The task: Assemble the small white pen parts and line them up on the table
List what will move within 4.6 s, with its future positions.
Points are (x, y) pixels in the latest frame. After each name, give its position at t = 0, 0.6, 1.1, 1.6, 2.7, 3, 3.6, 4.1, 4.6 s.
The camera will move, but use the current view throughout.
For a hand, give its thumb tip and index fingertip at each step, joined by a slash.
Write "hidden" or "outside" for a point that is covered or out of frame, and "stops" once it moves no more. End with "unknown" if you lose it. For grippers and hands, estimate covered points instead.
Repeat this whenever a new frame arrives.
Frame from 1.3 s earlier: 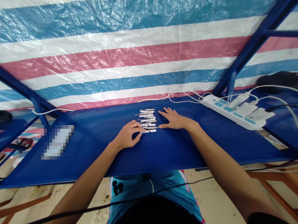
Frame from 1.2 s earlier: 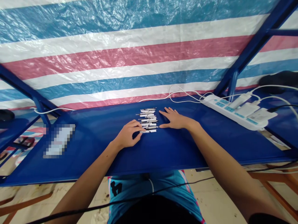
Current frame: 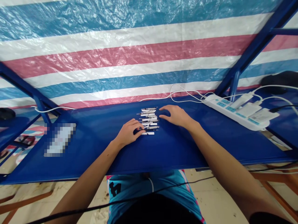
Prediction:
left hand: (145, 129)/(143, 131) (138, 126)/(145, 127) (136, 124)/(139, 128) (137, 125)/(140, 128) (135, 125)/(137, 127) (135, 125)/(137, 127) (139, 122)/(138, 124) (140, 123)/(142, 125) (142, 124)/(143, 126)
right hand: (158, 116)/(157, 111) (149, 128)/(145, 129) (154, 126)/(152, 129) (153, 127)/(149, 129) (161, 126)/(160, 129) (162, 127)/(162, 129) (152, 125)/(153, 127) (148, 123)/(146, 124) (147, 124)/(145, 126)

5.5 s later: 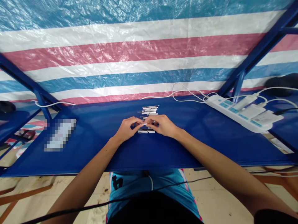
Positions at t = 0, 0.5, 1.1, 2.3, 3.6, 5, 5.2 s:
white pen barrel: (146, 132) (146, 132) (146, 132) (146, 132) (147, 132) (146, 128) (142, 123)
left hand: (144, 124)/(144, 124) (145, 125)/(143, 126) (145, 125)/(144, 126) (144, 125)/(145, 126) (148, 131)/(146, 133) (145, 129)/(146, 129) (141, 123)/(142, 124)
right hand: (145, 126)/(144, 126) (146, 126)/(143, 125) (146, 125)/(146, 124) (148, 125)/(149, 125) (152, 117)/(155, 120) stops

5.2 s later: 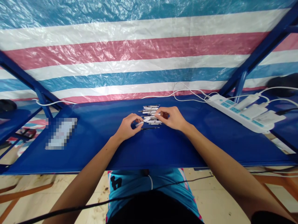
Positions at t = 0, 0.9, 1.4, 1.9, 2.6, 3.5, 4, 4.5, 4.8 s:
right hand: (154, 116)/(156, 119) (151, 122)/(152, 124) (148, 123)/(153, 126) (152, 121)/(153, 123) (150, 122)/(153, 125) (152, 118)/(155, 123) (151, 126)/(150, 127) stops

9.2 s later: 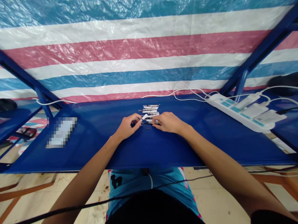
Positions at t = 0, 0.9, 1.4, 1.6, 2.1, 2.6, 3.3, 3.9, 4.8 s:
thin dark pen refill: (149, 124) (149, 125) (149, 126) (149, 123) (151, 116) (153, 110) (150, 111) (149, 113) (150, 119)
right hand: (155, 125)/(153, 126) (154, 125)/(154, 127) (154, 126)/(153, 126) (154, 125)/(153, 125) (155, 122)/(154, 121) (157, 114)/(155, 116) (154, 112)/(152, 110) (153, 115)/(149, 115) (152, 120)/(151, 121)

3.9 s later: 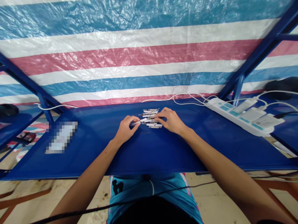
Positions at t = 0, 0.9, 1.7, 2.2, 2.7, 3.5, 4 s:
thin dark pen refill: (149, 118) (151, 123) (151, 124) (151, 124) (151, 124) (146, 114) (146, 114)
right hand: (153, 119)/(149, 119) (152, 124)/(152, 126) (152, 123)/(152, 126) (152, 124)/(151, 126) (150, 124)/(149, 123) (149, 132)/(148, 132) (151, 134)/(149, 136)

